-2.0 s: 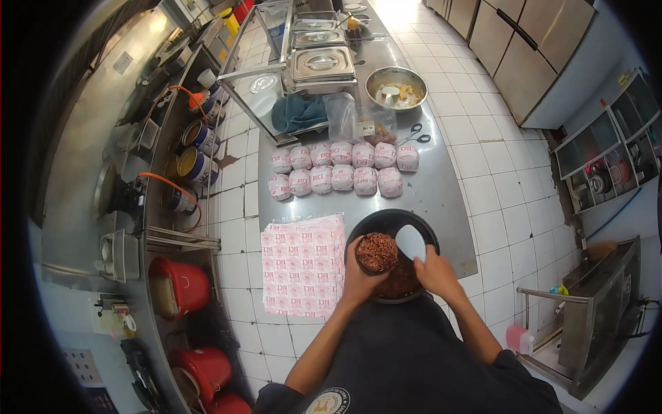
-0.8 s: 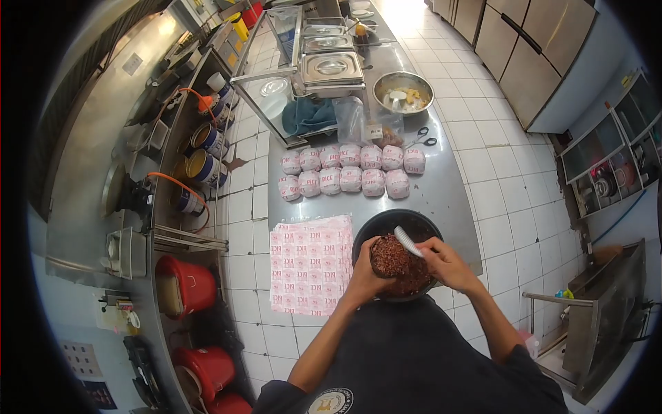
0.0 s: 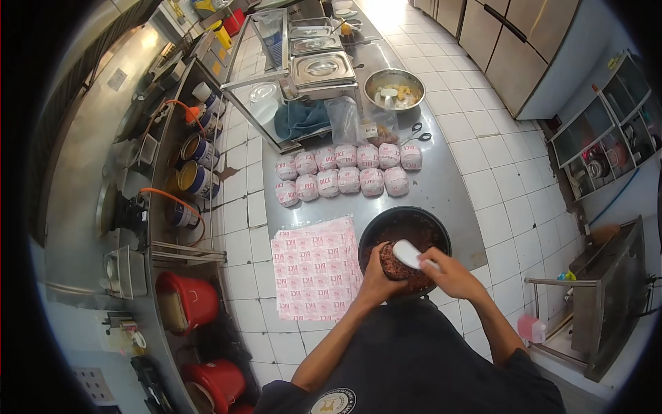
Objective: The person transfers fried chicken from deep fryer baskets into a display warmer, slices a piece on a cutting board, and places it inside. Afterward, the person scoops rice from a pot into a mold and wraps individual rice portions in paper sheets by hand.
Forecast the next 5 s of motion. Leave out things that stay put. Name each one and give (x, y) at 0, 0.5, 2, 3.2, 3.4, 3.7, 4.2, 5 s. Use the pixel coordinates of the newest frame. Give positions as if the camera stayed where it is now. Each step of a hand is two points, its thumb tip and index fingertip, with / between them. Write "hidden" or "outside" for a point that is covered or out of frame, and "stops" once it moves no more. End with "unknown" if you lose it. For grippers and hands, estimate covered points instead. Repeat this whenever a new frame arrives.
white rice paddle: (409, 255) (391, 274) hidden (390, 272) stops
small black rice mold: (395, 262) (382, 278) (386, 253) stops
molded portion of red rice: (393, 261) hidden (276, 277) stops
left hand: (408, 278)/(388, 242) (384, 295)/(373, 255) (293, 316)/(294, 312) (289, 302)/(289, 299) (281, 292)/(280, 288) (277, 277)/(275, 271) (276, 284)/(276, 281) (303, 292)/(305, 291)
right hand: (423, 263)/(420, 256) (385, 291)/(389, 281) (344, 262)/(354, 249) (309, 305)/(317, 303) (311, 298)/(318, 292) (331, 277)/(337, 285) (326, 279)/(332, 288) (328, 296)/(325, 278)

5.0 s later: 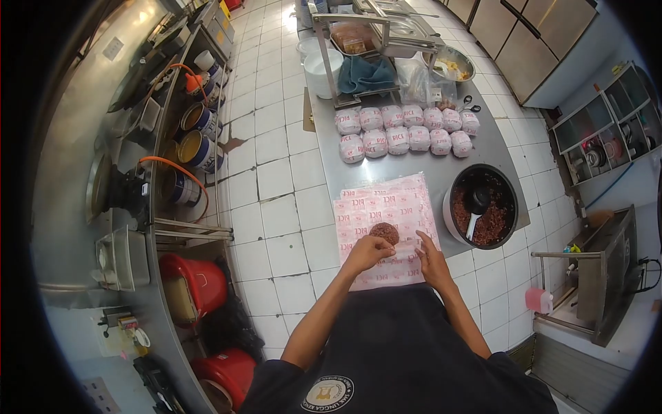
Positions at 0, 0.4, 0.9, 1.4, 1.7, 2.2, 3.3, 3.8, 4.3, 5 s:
left hand: (393, 251)/(391, 251) (396, 249)/(394, 246) (355, 245)/(350, 248) (386, 251)/(387, 238) (388, 247)/(389, 234) (382, 231)/(383, 219) (365, 245)/(365, 232) (387, 253)/(388, 233) (374, 255)/(377, 241) (364, 223)/(363, 219)
right hand: (422, 253)/(418, 233) (422, 260)/(418, 240) (415, 240)/(416, 240) (421, 234)/(418, 239) (419, 213)/(418, 222) (400, 218)/(396, 217) (402, 242)/(408, 230) (415, 238)/(425, 230) (403, 254)/(402, 241) (397, 220)/(396, 210)

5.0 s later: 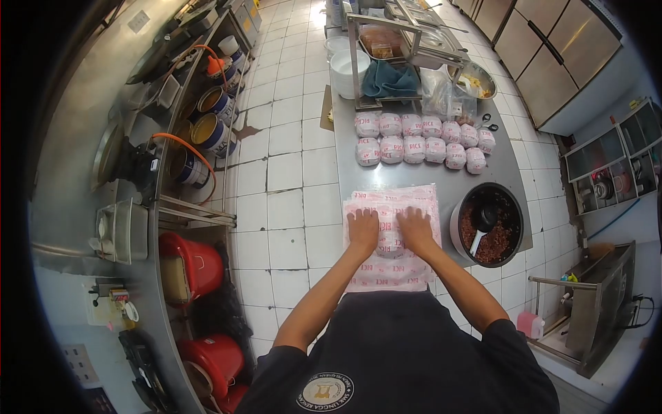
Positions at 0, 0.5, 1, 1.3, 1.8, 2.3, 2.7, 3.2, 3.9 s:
white rice paddle: (477, 241) (477, 241) (477, 241) (477, 241) (477, 241) (477, 241) (477, 241) (500, 208) (480, 209)
small black rice mold: (484, 218) (484, 218) (484, 218) (484, 218) (484, 218) (484, 218) (494, 214) (478, 203) (463, 191)
pink printed wrapping paper sheet: (389, 234) (390, 241) (389, 242) (398, 238) (471, 197) (493, 162) stops
left hand: (371, 227)/(371, 223) (374, 249)/(374, 231) (379, 232)/(378, 225) (384, 224)/(388, 210) (457, 208)/(443, 193) (500, 225)/(498, 205) (497, 220)/(499, 194) (497, 209)/(475, 185) (485, 197)/(455, 181)
right hand: (405, 227)/(405, 218) (407, 251)/(406, 241) (404, 253)/(403, 235) (420, 229)/(410, 233) (476, 197)/(483, 188) (494, 160)/(497, 162) (511, 232)/(505, 231) (499, 228)/(501, 224) (489, 220)/(486, 212)

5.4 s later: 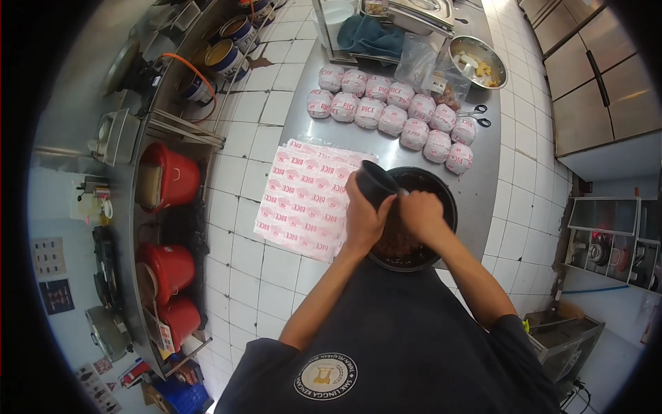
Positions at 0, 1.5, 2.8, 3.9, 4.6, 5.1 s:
white rice paddle: (402, 194) (440, 209) (422, 220) (428, 224) (406, 223) (402, 230)
small black rice mold: (375, 183) (393, 221) (394, 221) (407, 228) (395, 226) (389, 229)
left hand: (393, 193)/(353, 168) (385, 231)/(406, 203) (399, 244)/(390, 199) (406, 246)/(406, 200) (405, 245)/(391, 201) (402, 248)/(386, 204)
right hand: (408, 211)/(403, 196) (446, 233)/(449, 228) (434, 255)/(441, 235) (448, 233)/(441, 228) (425, 242)/(421, 235) (416, 254)/(413, 245)

